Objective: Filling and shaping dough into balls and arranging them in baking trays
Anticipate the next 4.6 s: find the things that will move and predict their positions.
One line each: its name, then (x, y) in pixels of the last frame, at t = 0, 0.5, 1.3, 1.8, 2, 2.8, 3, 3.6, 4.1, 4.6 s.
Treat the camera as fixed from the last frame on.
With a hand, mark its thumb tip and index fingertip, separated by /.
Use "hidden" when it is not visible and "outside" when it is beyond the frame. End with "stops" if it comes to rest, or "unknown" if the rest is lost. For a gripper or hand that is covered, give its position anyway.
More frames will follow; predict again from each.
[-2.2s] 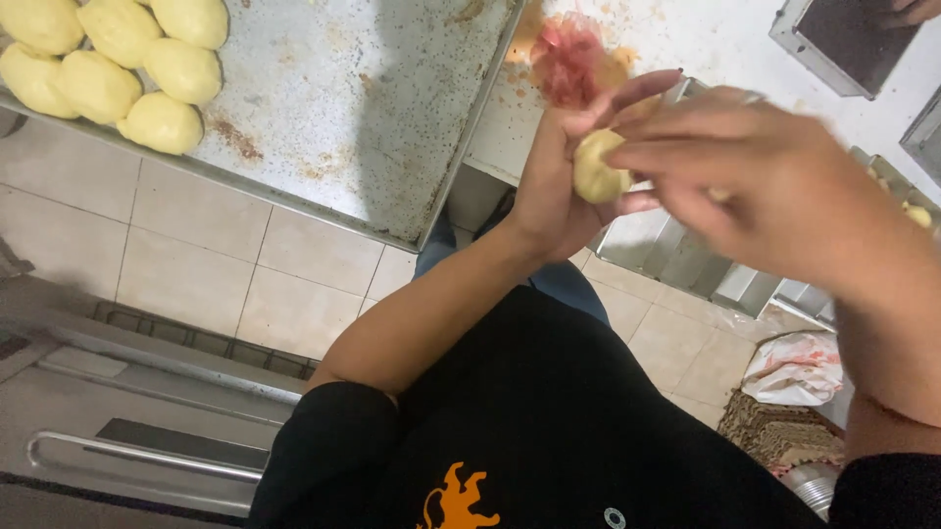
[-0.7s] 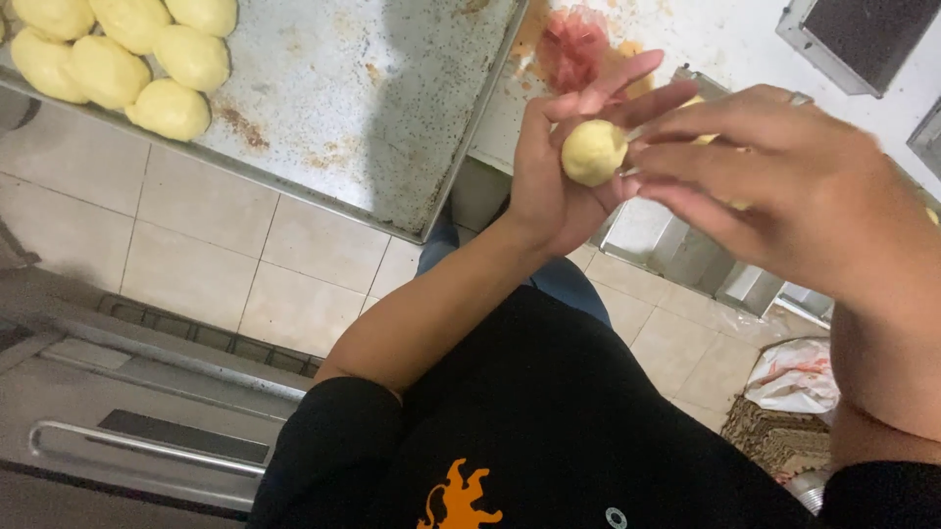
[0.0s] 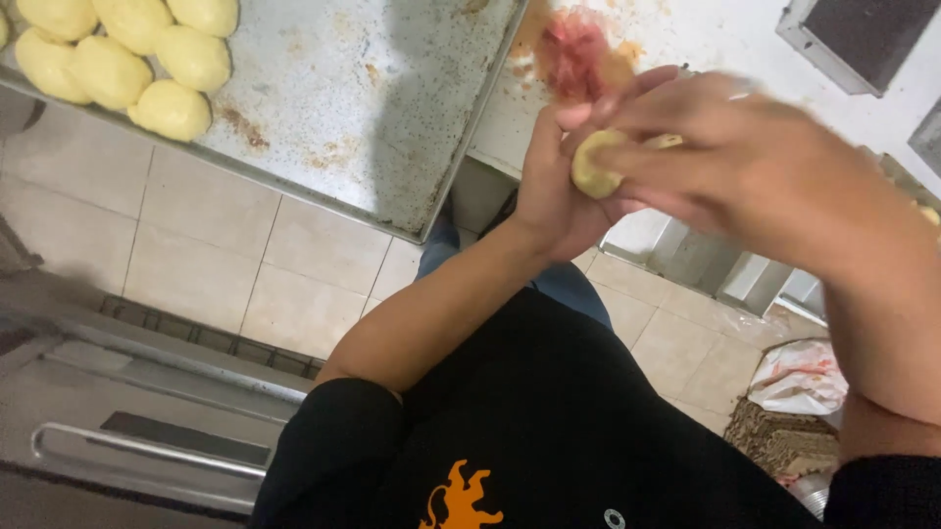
yellow dough ball: (598, 163) (599, 167) (596, 170) (592, 181) (596, 174) (579, 154) (580, 154) (577, 163) (577, 164) (564, 149)
left hand: (598, 99)/(669, 74) (584, 104)/(653, 78) (594, 110)/(653, 79) (594, 114)/(654, 71) (589, 104)/(649, 62) (579, 82)/(645, 58) (567, 81)/(641, 55) (575, 82)/(656, 56) (567, 90)/(646, 56) (545, 77)/(608, 43)
right hand: (633, 193)/(598, 161) (642, 184)/(623, 165) (628, 168)/(621, 157) (620, 193)/(616, 185) (608, 167)/(616, 161) (601, 180)/(581, 157) (616, 164)/(610, 160) (614, 171)/(591, 154) (602, 191)/(592, 156) (637, 177)/(620, 150)

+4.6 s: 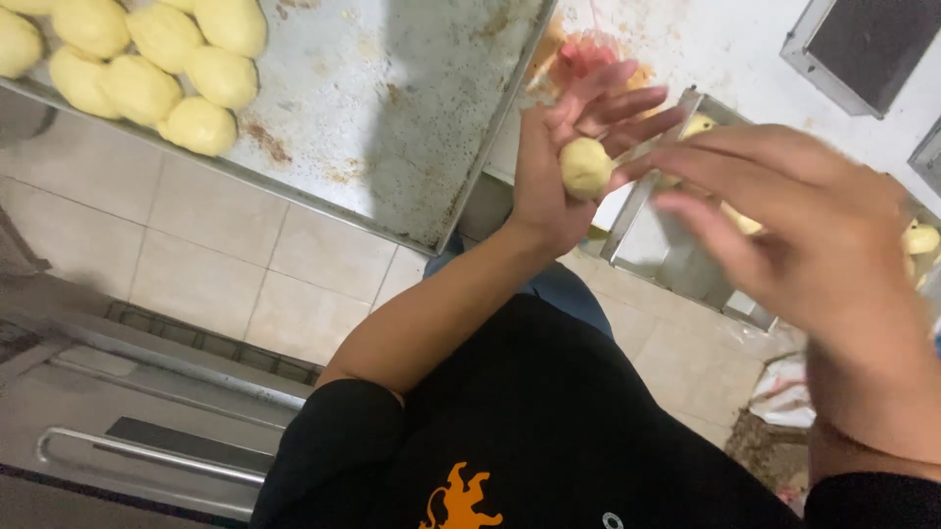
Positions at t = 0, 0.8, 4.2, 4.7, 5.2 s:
yellow dough ball: (585, 168) (665, 171) (927, 258) stops
left hand: (567, 99)/(630, 68) (700, 108)/(675, 91) (908, 249)/(930, 245) unknown
right hand: (660, 197)/(645, 172) (686, 195)/(695, 142) unknown

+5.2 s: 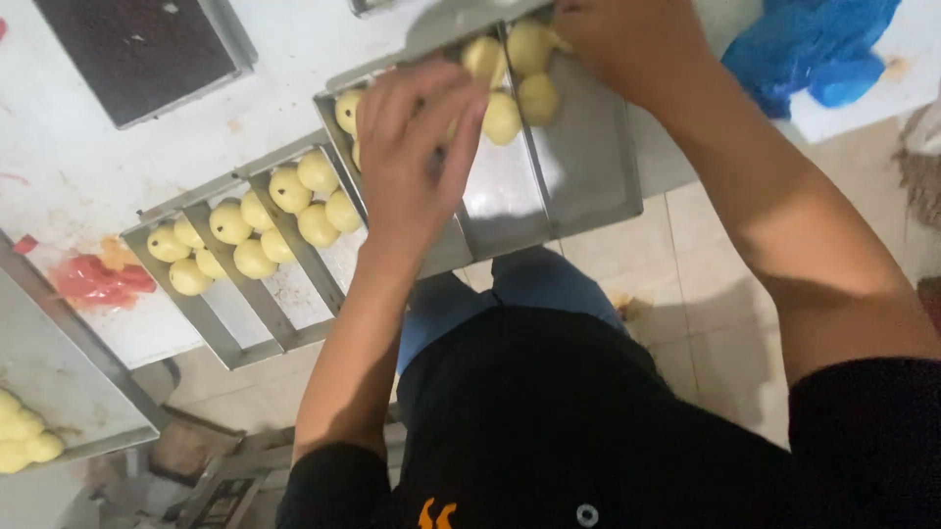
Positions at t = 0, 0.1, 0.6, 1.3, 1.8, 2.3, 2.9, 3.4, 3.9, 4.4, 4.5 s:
yellow dough ball: hidden hidden hidden hidden hidden outside outside (35, 421) (155, 426) (195, 422) (182, 415)
left hand: (482, 100)/(485, 82) (421, 159)/(428, 142) (261, 350)/(257, 298) outside/(86, 477) outside outside outside (24, 444)/(30, 405) (148, 464)/(147, 403) (174, 458)/(156, 383) (161, 464)/(151, 378)

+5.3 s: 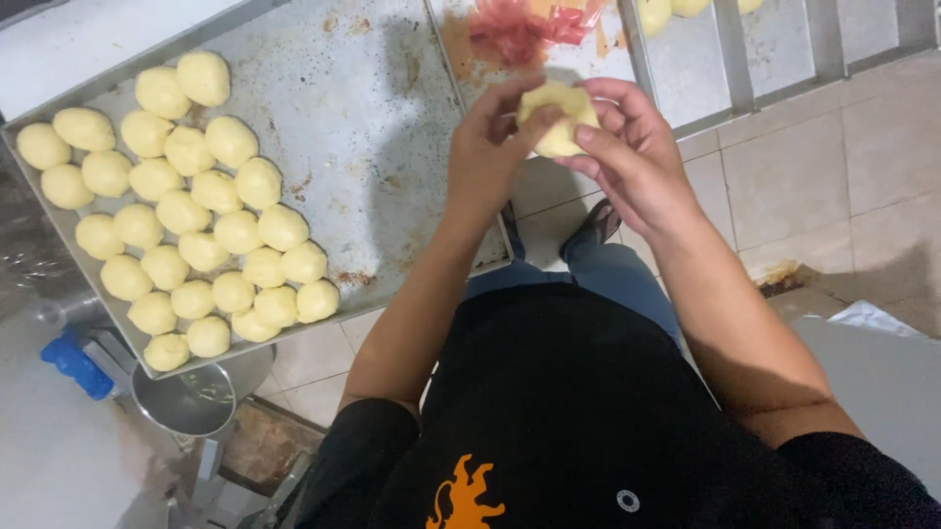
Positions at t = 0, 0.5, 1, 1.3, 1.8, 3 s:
yellow dough ball: (557, 119) (645, 97) (854, 28) (731, 59) (705, 71) (563, 92)
left hand: (553, 116)/(545, 81) (641, 110)/(609, 23) (748, 45)/(722, 74) (742, 58)/(728, 54) (721, 81)/(704, 78) (591, 86)/(556, 68)
right hand: (578, 133)/(582, 84) (667, 83)/(658, 72) outside (762, 35)/outside (711, 46)/(725, 8) outside

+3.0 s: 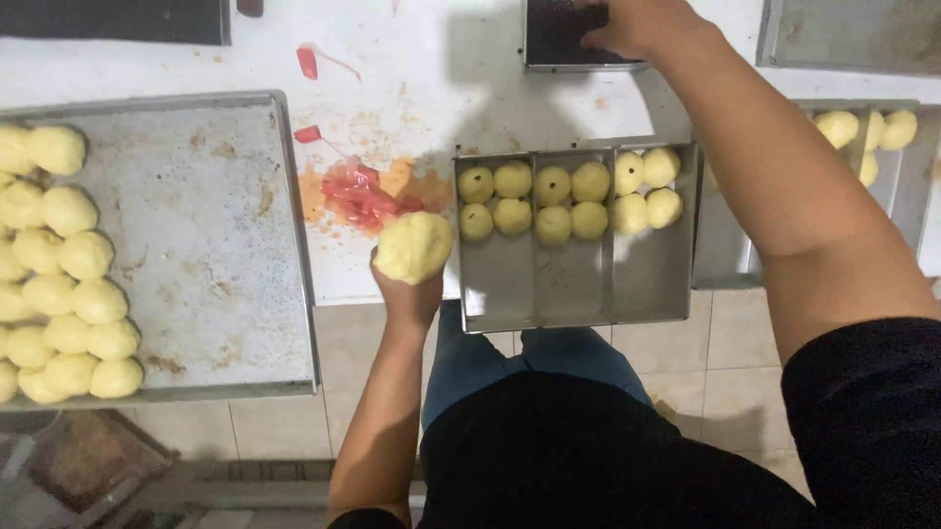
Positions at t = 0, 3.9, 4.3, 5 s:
yellow dough ball: (413, 247) (608, 61) (584, 160) (453, 235)
portion of dark chocolate filling: hidden (612, 50) (597, 139) (460, 226)
left hand: (438, 250)/(413, 225) (600, 82)/(593, 47) (580, 162)/(578, 124) (442, 236)/(459, 202)

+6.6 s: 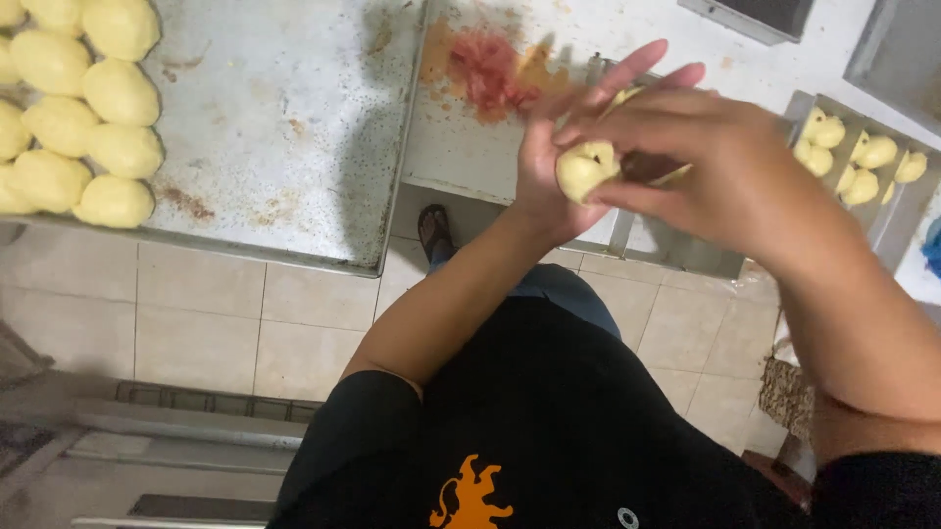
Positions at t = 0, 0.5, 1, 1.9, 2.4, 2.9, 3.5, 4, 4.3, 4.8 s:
yellow dough ball: (587, 170) (568, 150) (579, 151) (572, 163) (573, 162) (580, 160) (551, 143) (563, 150) (581, 152) (563, 158)
left hand: (571, 83)/(656, 51) (560, 87)/(608, 62) (580, 92)/(631, 61) (561, 96)/(611, 70) (583, 98)/(636, 89) (570, 95)/(627, 74) (536, 90)/(597, 70) (556, 105)/(615, 82) (562, 105)/(622, 87) (557, 104)/(611, 94)
right hand: (600, 203)/(582, 135) (604, 182)/(595, 147) (598, 173)/(591, 151) (611, 186)/(602, 172) (588, 169)/(586, 158) (589, 165)/(587, 148) (597, 153)/(580, 134) (578, 151)/(572, 152) (608, 181)/(612, 131) (579, 164)/(574, 153)

